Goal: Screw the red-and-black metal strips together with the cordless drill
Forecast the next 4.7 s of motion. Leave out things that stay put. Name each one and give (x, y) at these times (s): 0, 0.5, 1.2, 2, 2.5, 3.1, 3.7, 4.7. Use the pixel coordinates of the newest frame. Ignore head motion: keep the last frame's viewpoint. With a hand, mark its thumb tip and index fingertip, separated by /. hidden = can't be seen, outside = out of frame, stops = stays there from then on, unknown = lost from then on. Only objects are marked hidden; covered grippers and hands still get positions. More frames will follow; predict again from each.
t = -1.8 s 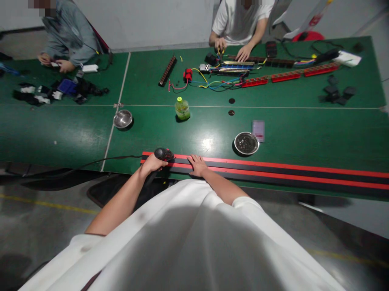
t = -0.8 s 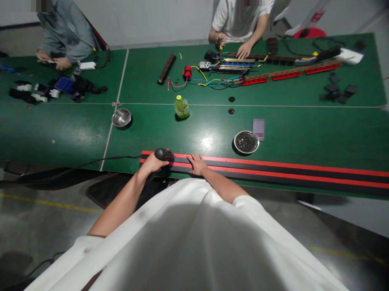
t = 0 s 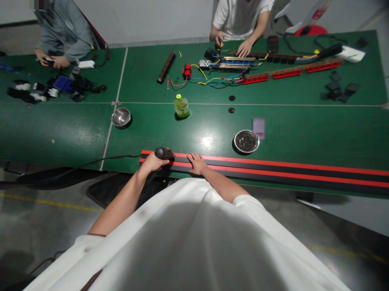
black cordless drill: (163, 154) (162, 155) (157, 159) (158, 168) stops
left hand: (170, 163)/(168, 160) (167, 165)/(167, 160) (165, 167)/(163, 164) (162, 177)/(161, 176) unknown

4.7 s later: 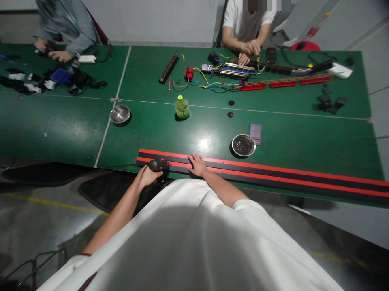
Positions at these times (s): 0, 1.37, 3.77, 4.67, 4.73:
black cordless drill: (157, 166) (162, 165) hidden (123, 169) (123, 169)
right hand: (189, 169)/(188, 157) (194, 178)/(188, 158) (197, 178)/(193, 158) stops

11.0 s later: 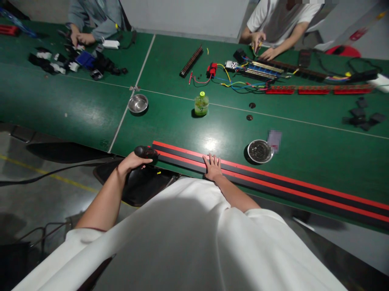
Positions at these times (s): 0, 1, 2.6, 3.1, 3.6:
black cordless drill: (145, 153) (137, 150) (149, 139) (145, 141) (146, 144)
left hand: (154, 161)/(151, 157) (149, 153)/(146, 153) (153, 149)/(154, 145) (155, 147)/(152, 146) (155, 150)/(153, 148)

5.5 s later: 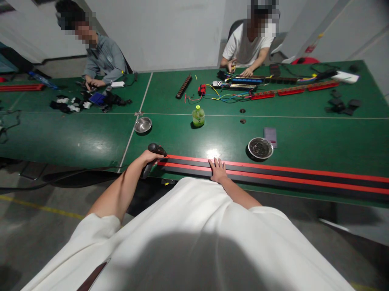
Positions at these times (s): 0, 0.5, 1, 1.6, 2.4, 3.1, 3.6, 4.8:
black cordless drill: (156, 151) (153, 151) (164, 154) (177, 157) (182, 153) (181, 154) (180, 154) hidden
right hand: (213, 178)/(209, 160) (212, 178)/(211, 161) (217, 180)/(216, 165) (223, 181)/(220, 165) unknown

